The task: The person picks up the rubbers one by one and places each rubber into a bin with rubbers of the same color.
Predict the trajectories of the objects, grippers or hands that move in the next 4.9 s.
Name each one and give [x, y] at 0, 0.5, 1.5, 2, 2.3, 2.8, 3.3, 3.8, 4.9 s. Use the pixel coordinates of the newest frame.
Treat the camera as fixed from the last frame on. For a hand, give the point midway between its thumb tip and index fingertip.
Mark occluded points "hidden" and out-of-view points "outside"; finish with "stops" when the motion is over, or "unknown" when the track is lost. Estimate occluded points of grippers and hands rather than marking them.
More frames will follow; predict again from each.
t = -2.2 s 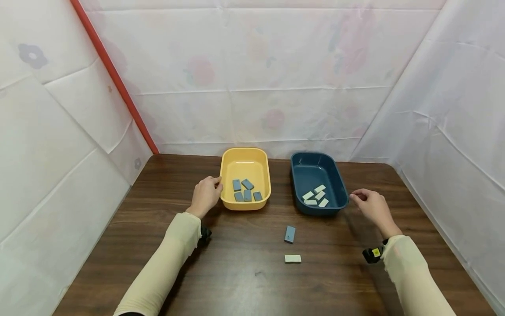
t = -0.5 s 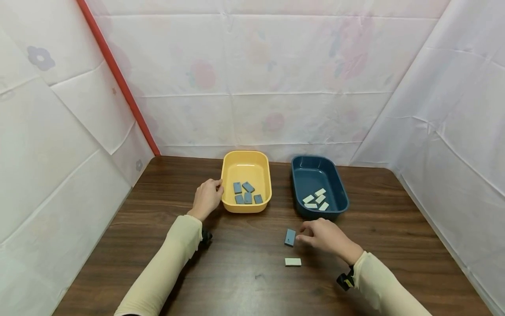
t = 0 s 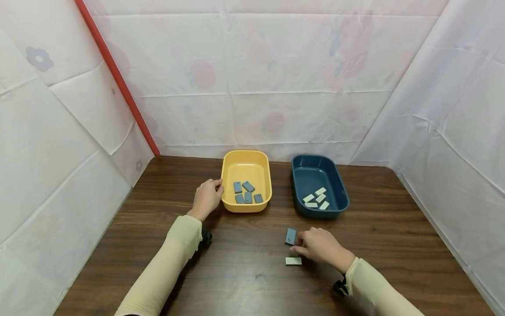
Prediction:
pale green rubber: [294, 261] [294, 261] [296, 256] [297, 254] [299, 240] [303, 224] [307, 208] [313, 194] hidden
right hand: [289, 253] [286, 258] [283, 263] [286, 260] [288, 245] [293, 229] [297, 210] [304, 196] [302, 187]

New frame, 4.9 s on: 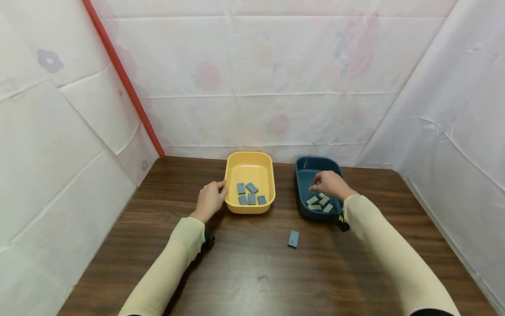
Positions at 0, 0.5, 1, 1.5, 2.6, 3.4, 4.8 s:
left hand: [219, 184] [219, 184] [219, 184] [219, 184] [219, 184] [219, 184] [231, 181]
right hand: [306, 189] [300, 194] [298, 196] [297, 191] [319, 179] [343, 193] [345, 202]

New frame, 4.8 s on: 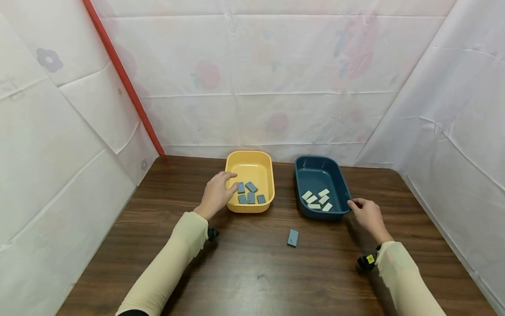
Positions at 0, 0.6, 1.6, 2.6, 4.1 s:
blue-grey rubber: [293, 238] [293, 238] [293, 239] [292, 232] [259, 186]
left hand: [231, 180] [268, 206] [290, 245] [289, 237] [255, 189]

